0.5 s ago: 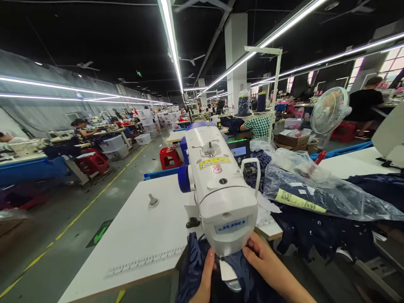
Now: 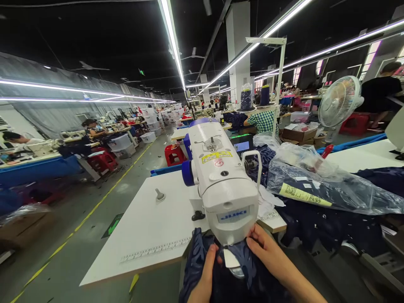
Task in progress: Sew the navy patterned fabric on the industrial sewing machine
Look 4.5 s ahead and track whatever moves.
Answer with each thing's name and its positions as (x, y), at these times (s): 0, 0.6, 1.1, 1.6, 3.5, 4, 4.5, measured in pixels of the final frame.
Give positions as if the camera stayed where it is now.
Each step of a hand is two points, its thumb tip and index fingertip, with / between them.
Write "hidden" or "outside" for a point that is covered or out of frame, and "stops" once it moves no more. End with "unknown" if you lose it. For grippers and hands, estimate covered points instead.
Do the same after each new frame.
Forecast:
navy patterned fabric: (227, 278) (240, 294) outside outside (230, 270) (232, 282) (235, 287)
right hand: (247, 237)/(247, 239) (294, 267)/(292, 272) (263, 273)/(253, 270) outside unknown

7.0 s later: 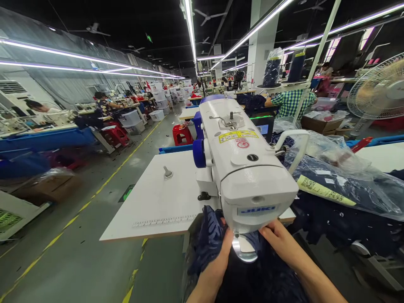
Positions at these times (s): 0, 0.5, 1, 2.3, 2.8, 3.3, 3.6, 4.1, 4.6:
navy patterned fabric: (240, 265) (239, 265) (236, 267) (245, 271) (229, 276) (232, 295) (235, 294) (237, 302) (239, 302)
right hand: (259, 225)/(254, 223) (258, 226)/(249, 215) (257, 226)/(250, 213) (274, 252)/(275, 255) (304, 279)/(300, 278) (243, 265)/(239, 277) (260, 265)/(252, 265) (251, 289)/(235, 274) (260, 282)/(246, 279)

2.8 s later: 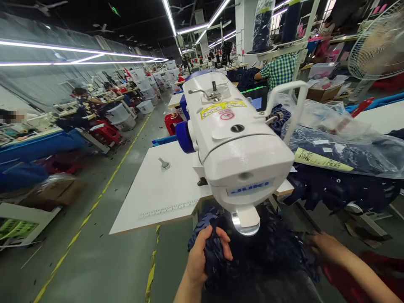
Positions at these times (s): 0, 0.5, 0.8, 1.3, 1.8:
navy patterned fabric: (230, 251) (235, 265) (238, 264) (241, 270) (242, 270)
left hand: (212, 226)/(227, 241) (230, 240)/(250, 271) (230, 238)/(253, 262) (234, 240)/(263, 278) (227, 228)/(268, 277)
right hand: (301, 241)/(298, 240) (244, 239)/(241, 249) (260, 237)/(252, 237) (252, 258)/(237, 247) (260, 250)/(247, 250)

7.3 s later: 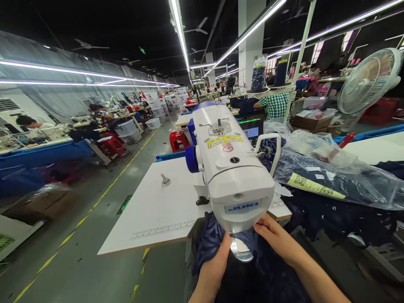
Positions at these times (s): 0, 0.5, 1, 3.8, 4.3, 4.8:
navy patterned fabric: (237, 265) (236, 266) (237, 266) (232, 272) (229, 276) (234, 289)
right hand: (254, 224)/(251, 224) (254, 225)/(254, 223) (255, 226)/(254, 224) (252, 226)/(248, 225) (267, 255)/(272, 262) (295, 270)/(297, 266)

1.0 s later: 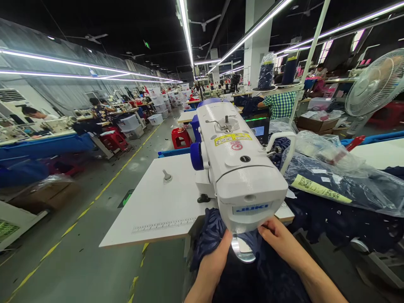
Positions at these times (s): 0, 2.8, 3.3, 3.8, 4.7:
navy patterned fabric: (239, 265) (233, 271) (230, 276) (235, 288) (249, 286)
right hand: (257, 226)/(256, 225) (255, 226)/(251, 224) (270, 256)/(274, 263) (296, 272)/(298, 268) (269, 258)/(275, 268)

